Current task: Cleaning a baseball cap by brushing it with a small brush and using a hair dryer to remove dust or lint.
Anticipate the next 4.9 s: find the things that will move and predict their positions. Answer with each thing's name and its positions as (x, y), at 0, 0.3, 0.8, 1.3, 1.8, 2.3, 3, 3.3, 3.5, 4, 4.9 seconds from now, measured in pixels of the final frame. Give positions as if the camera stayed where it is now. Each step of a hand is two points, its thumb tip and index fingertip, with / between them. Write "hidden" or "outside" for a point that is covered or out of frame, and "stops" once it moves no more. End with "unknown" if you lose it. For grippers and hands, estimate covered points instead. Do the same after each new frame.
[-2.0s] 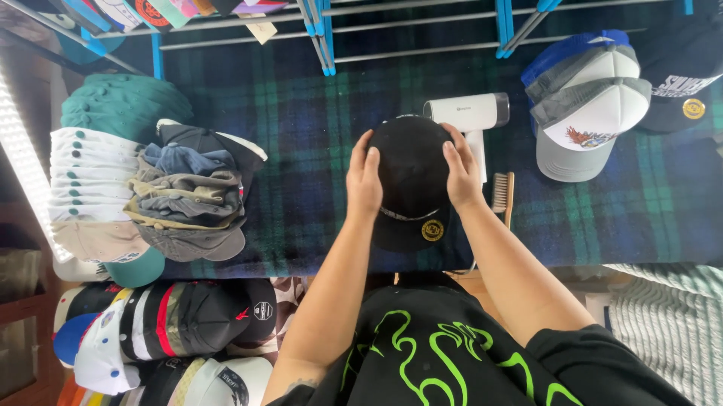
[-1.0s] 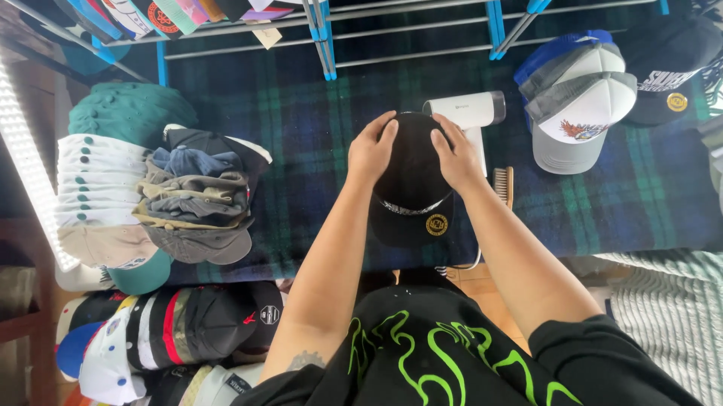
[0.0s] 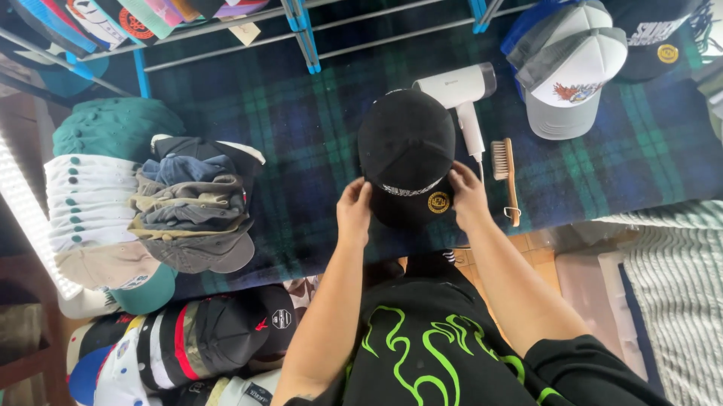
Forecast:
black baseball cap with gold sticker: (408, 156) (405, 163) (409, 167) (410, 161) (410, 161) (416, 159) (421, 163) (419, 162) (412, 163) (405, 160) (408, 151)
small wooden brush: (507, 177) (507, 177) (507, 177) (507, 177) (507, 177) (504, 171) (474, 164) (458, 170) (433, 147) (420, 127) (379, 64)
left hand: (367, 184)/(364, 177) (370, 188)/(370, 189) (364, 180)/(365, 180) (365, 182)/(370, 186) (381, 200)/(381, 204) (395, 158)/(384, 137) (427, 153)/(414, 121) (412, 153)/(401, 126) (389, 152)/(377, 128) (371, 164)/(354, 151) (388, 187)/(366, 186)
right hand: (447, 174)/(447, 161) (445, 172)/(444, 171) (448, 164)/(447, 165) (450, 164)/(445, 170) (450, 179)/(443, 186) (506, 190)/(522, 178) (475, 194)/(485, 168) (464, 196)/(473, 168) (456, 180)/(458, 165) (459, 139)/(454, 139) (413, 44)/(381, 69)

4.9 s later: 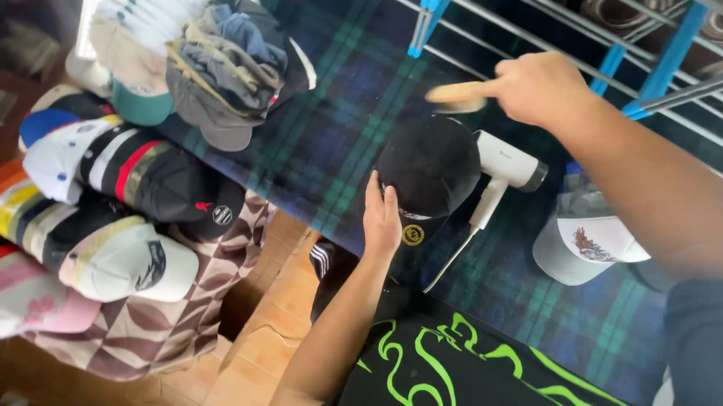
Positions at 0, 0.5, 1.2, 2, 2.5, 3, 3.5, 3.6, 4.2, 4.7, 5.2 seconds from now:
small wooden brush: (468, 94) (369, 168) (387, 110) (497, 128) (497, 127) (475, 147) (484, 214) (487, 219) (393, 258) (372, 271) (399, 264)
left hand: (387, 190)/(373, 175) (371, 220)/(351, 206) (375, 232)/(352, 210) (378, 231)/(355, 207) (379, 232)/(355, 209) (376, 212)/(359, 197) (370, 202)/(368, 197) (368, 209)/(367, 204) (368, 213)/(365, 207) (367, 210)/(366, 214) (369, 215)/(366, 219)
right hand: (505, 100)/(464, 98) (402, 121)/(394, 146) (424, 72)/(413, 91) (537, 148)/(520, 123) (516, 158)/(508, 135) (493, 179)/(490, 161) (466, 243)/(487, 226) (467, 244)/(487, 228) (389, 281)/(407, 264) (376, 293)/(385, 275) (390, 293)/(392, 276)

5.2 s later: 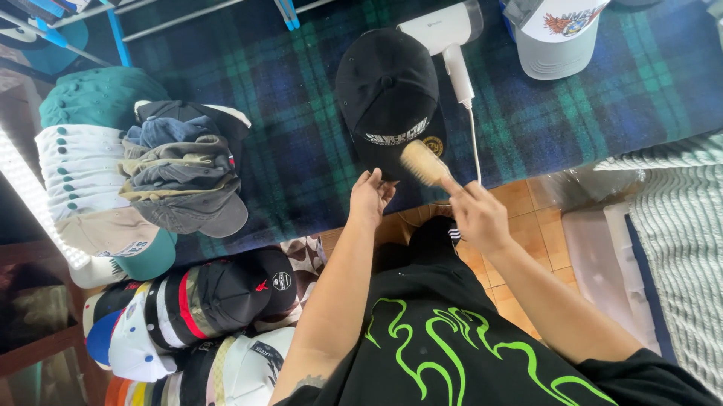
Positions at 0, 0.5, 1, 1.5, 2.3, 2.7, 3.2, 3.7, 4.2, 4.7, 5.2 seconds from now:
small wooden brush: (434, 171) (401, 164) (358, 158) (467, 143) (448, 104) (461, 78) (383, 122) (395, 157) (348, 137) (484, 120) (426, 68)
left hand: (378, 168)/(379, 174) (350, 170)/(373, 171) (334, 182)/(369, 172) (345, 168)/(369, 169) (376, 161)/(371, 160) (376, 161)/(373, 161) (374, 164)/(367, 164) stops
right hand: (449, 203)/(438, 189) (427, 185)/(404, 172) (387, 178)/(368, 163) (477, 175)/(473, 154) (442, 142)/(455, 116) (446, 125)/(464, 96) (421, 135)/(411, 123) (428, 171)/(409, 169) (381, 162)/(357, 151) (505, 146)/(490, 142) (448, 109)/(440, 90)

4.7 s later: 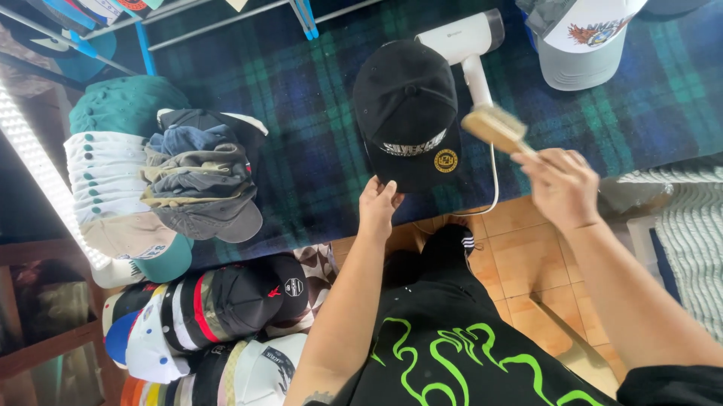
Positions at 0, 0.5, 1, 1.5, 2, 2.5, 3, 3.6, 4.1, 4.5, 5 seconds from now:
small wooden brush: (505, 135) (447, 84) (473, 165) (450, 171) (443, 160) (409, 149) (453, 162) (449, 179) (510, 118) (430, 149) (393, 125)
right hand: (527, 162)/(512, 158) (469, 125)/(461, 106) (478, 190)/(483, 169) (451, 205)/(457, 181) (430, 188)/(444, 166) (422, 180)/(422, 159) (480, 170)/(471, 165) (482, 186)/(480, 187) (501, 158)/(512, 134) (460, 156)/(450, 142) (431, 134)/(428, 116)

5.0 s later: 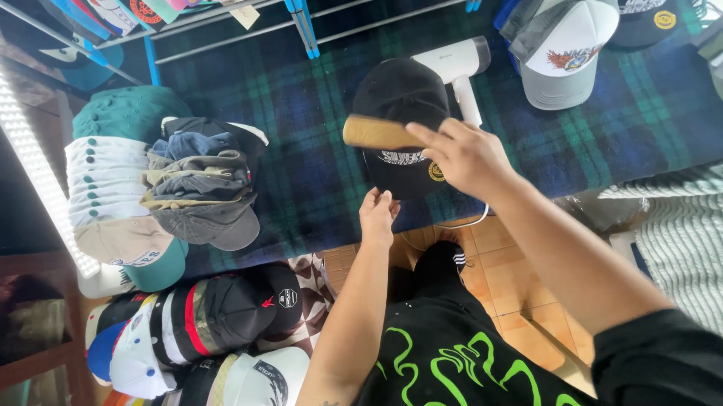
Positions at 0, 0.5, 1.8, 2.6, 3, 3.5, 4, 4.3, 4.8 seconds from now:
black baseball cap with gold sticker: (401, 125) (402, 130) (400, 127) (410, 118) (422, 103) (422, 103) (421, 107) (419, 110) (414, 118)
small wooden brush: (393, 135) (414, 49) (380, 173) (547, 122) (546, 135) stops
white corded hair dryer: (452, 63) (452, 63) (452, 63) (452, 63) (452, 63) (467, 56) (488, 26) (485, 27) (425, 17)
left hand: (387, 193)/(384, 187) (386, 194)/(380, 189) (346, 197)/(380, 190) (396, 128)/(387, 111) (429, 95)/(413, 70) (399, 100)/(387, 82) (395, 102)/(383, 85) (384, 105)/(371, 89) (376, 136)/(358, 125)
right hand: (429, 142)/(426, 126) (438, 76)/(421, 49) (400, 196)/(391, 176) (549, 152)/(556, 147) (491, 128)/(507, 97) (486, 117)/(484, 100) (508, 90)/(510, 54) (515, 88)/(514, 43) (483, 61)/(459, 17)

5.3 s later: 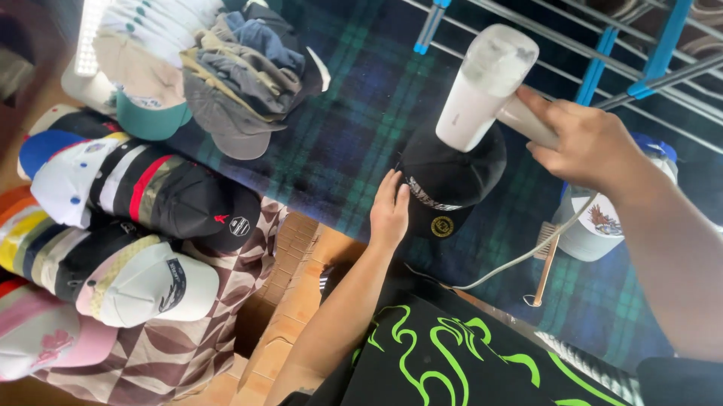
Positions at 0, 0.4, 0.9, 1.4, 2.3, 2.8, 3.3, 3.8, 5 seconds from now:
white corded hair dryer: (483, 89) (434, 95) (355, 148) (348, 163) (396, 85) (464, 53) (502, 65) (531, 86) (557, 140)
left hand: (402, 186)/(399, 173) (386, 209)/(380, 190) (389, 215)/(384, 202) (395, 215)/(390, 204) (419, 216)/(381, 201) (440, 228)/(385, 213) (417, 217)/(396, 213) (413, 209)/(402, 207) (408, 190)/(398, 189)
right hand: (534, 147)/(520, 86) (498, 129)/(465, 80) (412, 141)/(372, 130) (378, 139)/(356, 147) (418, 60)/(395, 55) (519, 49)/(499, 20) (552, 81)/(542, 49) (570, 119)/(563, 86) (547, 190)/(567, 170)

